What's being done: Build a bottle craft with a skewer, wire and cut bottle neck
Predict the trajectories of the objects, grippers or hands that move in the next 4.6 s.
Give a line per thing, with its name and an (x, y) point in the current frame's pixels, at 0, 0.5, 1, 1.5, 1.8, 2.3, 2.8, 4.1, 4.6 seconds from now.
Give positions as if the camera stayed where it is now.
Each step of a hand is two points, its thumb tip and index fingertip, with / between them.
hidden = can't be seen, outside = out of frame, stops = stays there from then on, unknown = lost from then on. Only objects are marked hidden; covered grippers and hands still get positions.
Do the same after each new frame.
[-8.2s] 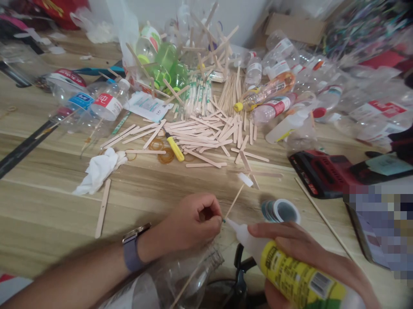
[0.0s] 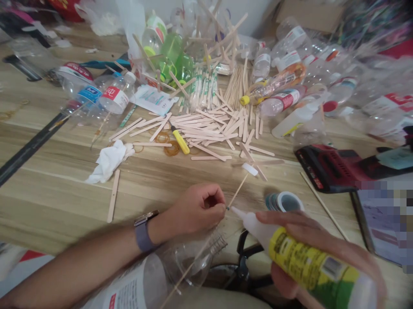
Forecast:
glue bottle with yellow-green label: hidden hidden (326, 211) (338, 197) (387, 195) (335, 160) (304, 158) (286, 173) hidden
clear plastic bottle craft with skewer: (165, 273) (166, 271) (170, 268) (173, 265) (179, 261) (179, 264) (171, 269) (150, 288) (155, 282)
left hand: (222, 209)/(219, 211) (222, 209)/(220, 211) (221, 209)/(218, 211) (220, 207)/(216, 209) (223, 207)/(217, 209) (223, 208)/(217, 210) (219, 205)/(216, 208) (226, 208)/(221, 213) (222, 207)/(216, 223)

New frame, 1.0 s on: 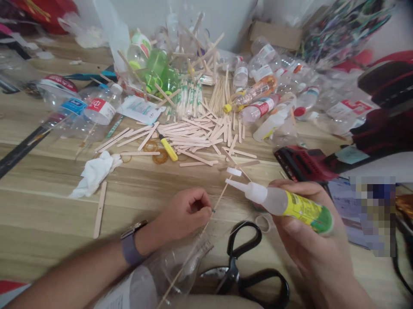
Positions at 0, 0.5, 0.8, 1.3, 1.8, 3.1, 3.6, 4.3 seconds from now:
glue bottle with yellow-green label: (290, 205) (299, 192) (334, 187) (301, 160) (278, 159) (257, 174) hidden hidden
clear plastic bottle craft with skewer: (158, 277) (161, 274) (167, 269) (167, 271) (160, 279) (138, 301) (144, 295) (154, 286)
left hand: (208, 212)/(205, 215) (207, 210)/(203, 212) (209, 210)/(204, 213) (209, 212)/(204, 214) (205, 209)/(203, 212) (212, 210)/(207, 216) (208, 210)/(200, 226) unknown
right hand: (278, 215)/(281, 191) (326, 193)/(299, 188) (359, 188)/(320, 173) (282, 165)/(291, 154) (281, 168)/(294, 152) (218, 199)/(224, 199) (210, 206)/(217, 206) (206, 225)/(212, 221)

